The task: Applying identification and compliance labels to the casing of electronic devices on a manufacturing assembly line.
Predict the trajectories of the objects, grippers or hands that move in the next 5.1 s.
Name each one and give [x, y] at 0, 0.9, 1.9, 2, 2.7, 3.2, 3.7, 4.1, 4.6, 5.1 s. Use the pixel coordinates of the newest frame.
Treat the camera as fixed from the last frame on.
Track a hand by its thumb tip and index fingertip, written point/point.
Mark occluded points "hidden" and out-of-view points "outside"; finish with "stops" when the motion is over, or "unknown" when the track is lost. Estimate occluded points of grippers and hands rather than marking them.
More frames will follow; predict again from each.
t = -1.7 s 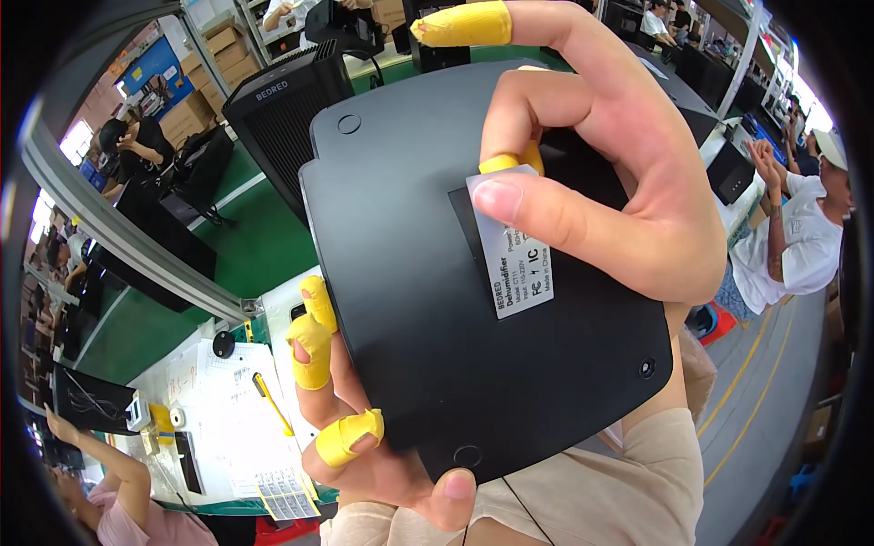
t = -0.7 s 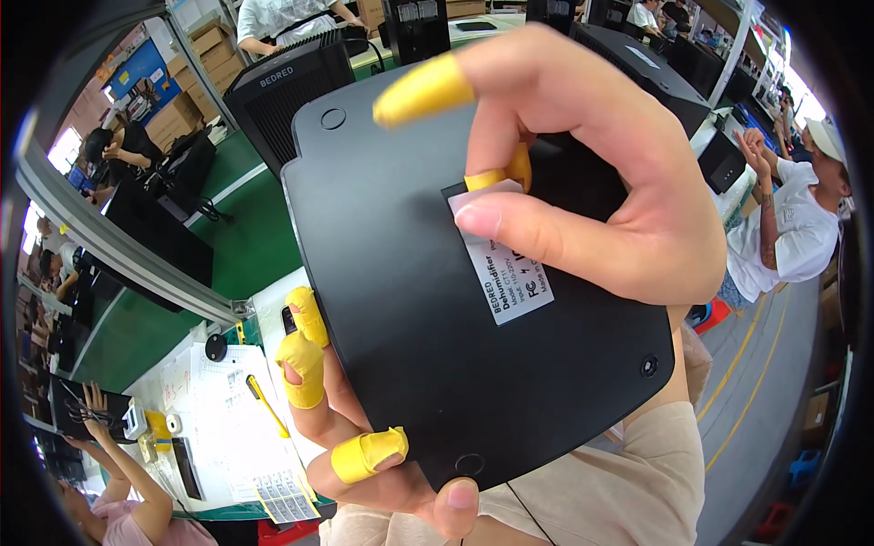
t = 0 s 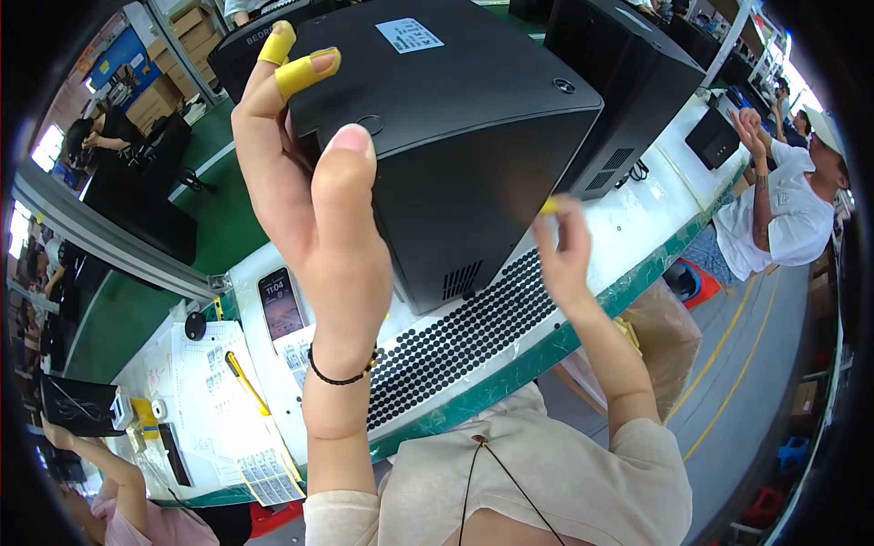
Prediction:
black dehumidifier: [444, 150] [424, 130] stops
silver compliance label: [410, 35] [403, 54] stops
round black rubber pad: hidden hidden [540, 87] [536, 90] [549, 111] [559, 115] [555, 115] [551, 122] stops
round black rubber pad: hidden hidden hidden hidden [292, 228] [361, 145] [356, 176] stops
round black rubber pad: hidden hidden hidden hidden [620, 76] [623, 85] [620, 70] outside outside outside
round black rubber pad: hidden hidden hidden hidden hidden hidden hidden hidden [256, 89] [309, 21]
left hand: [342, 129]/[300, 59] [405, 352]/[403, 345] [413, 341]/[407, 343] [411, 342]/[404, 343] [272, 204]/[233, 202] [338, 128]/[332, 115] [341, 196]/[341, 127] [338, 196]/[327, 159] [261, 95]/[211, 32] [302, 26]/outside
right hand: [534, 221]/[536, 213] [520, 286]/[511, 276] [556, 81]/[564, 58] [553, 89]/[558, 56] [614, 84]/[624, 67] [620, 93]/[627, 77] [621, 81]/[629, 66] outside outside/[457, 5] outside/[460, 5]

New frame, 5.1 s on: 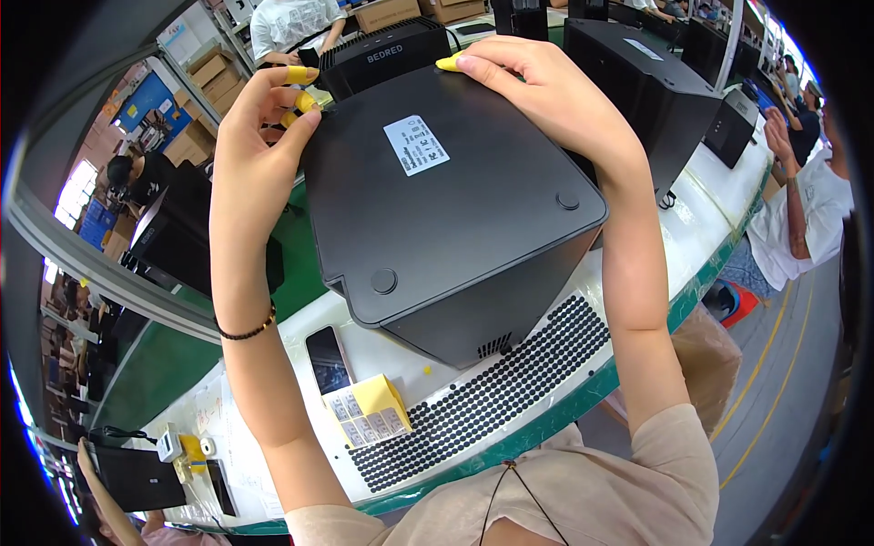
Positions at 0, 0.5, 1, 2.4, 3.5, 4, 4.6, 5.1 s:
black dehumidifier: [448, 212] [448, 212] [443, 216] [626, 130] [636, 135] stops
black dehumidifier: [382, 59] [382, 59] [382, 59] [382, 59] [462, 92] [479, 218] [385, 252] [478, 239]
silver compliance label: [415, 145] [415, 145] [409, 151] [632, 51] [655, 54] [655, 54] hidden hidden
left hand: [316, 114]/[311, 79] [319, 110]/[319, 84] [407, 302]/[411, 288] [567, 160]/[548, 157] [363, 149]/[389, 137] [417, 219]/[417, 201] [370, 287]/[317, 252] [477, 356]/[390, 295]
right hand: [462, 67]/[469, 70] [464, 67]/[469, 68] [564, 178]/[549, 132] [686, 162]/[699, 156] [537, 40]/[533, 31] [592, 162]/[557, 149] [453, 179]/[433, 191] [510, 222]/[500, 201]

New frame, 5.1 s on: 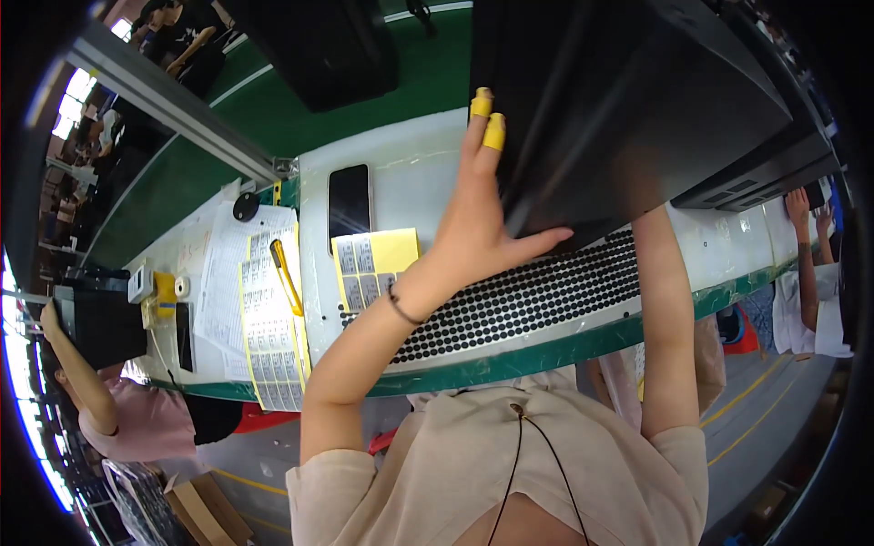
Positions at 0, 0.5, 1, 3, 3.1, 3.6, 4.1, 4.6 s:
black dehumidifier: [615, 116] [587, 142] [587, 142] [587, 142] [587, 142] [606, 100] [605, 167] [614, 181]
silver compliance label: hidden hidden hidden [451, 411] [474, 423] outside [658, 117] [668, 138]
small yellow label sheet: [376, 270] [376, 270] [376, 270] [394, 274] [382, 273] [469, 233] stops
right hand: [604, 137]/[603, 113] [726, 373]/[732, 364] [613, 524]/[605, 527] [487, 382]/[485, 392] [520, 412]/[521, 432] unknown

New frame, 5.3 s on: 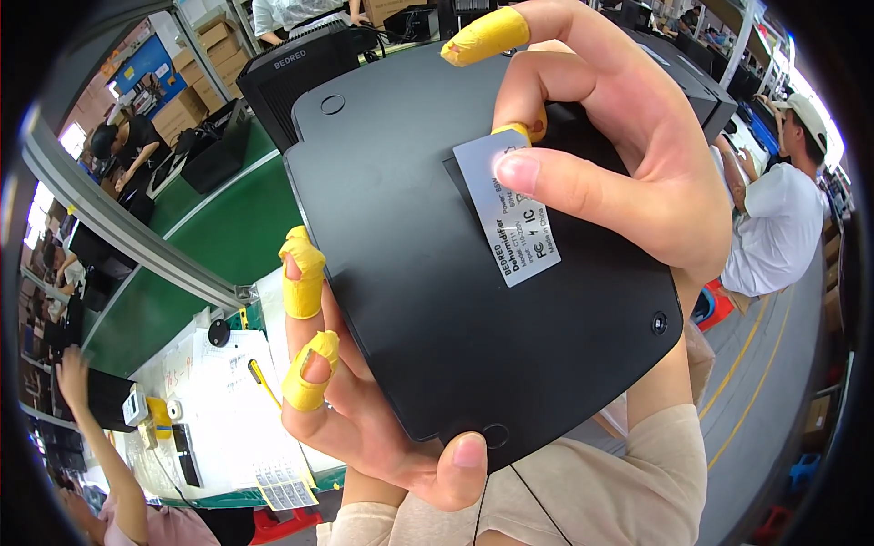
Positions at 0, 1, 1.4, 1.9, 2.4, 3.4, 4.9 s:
black dehumidifier: [478, 253] [475, 191] [472, 173] [424, 166] stops
silver compliance label: [507, 209] [444, 119] [441, 57] [389, 69] stops
left hand: [475, 439]/[273, 340] [410, 269]/[294, 150] [382, 101]/[363, 41] [332, 280]/[289, 215] [430, 367]/[432, 353] [507, 331]/[514, 320] [457, 333]/[450, 331]
right hand: [568, 181]/[518, 86] [584, 24]/outside [499, 266]/[549, 173] [511, 251]/[553, 209] [501, 330]/[493, 323] [573, 249]/[582, 237] [536, 95]/[560, 76]

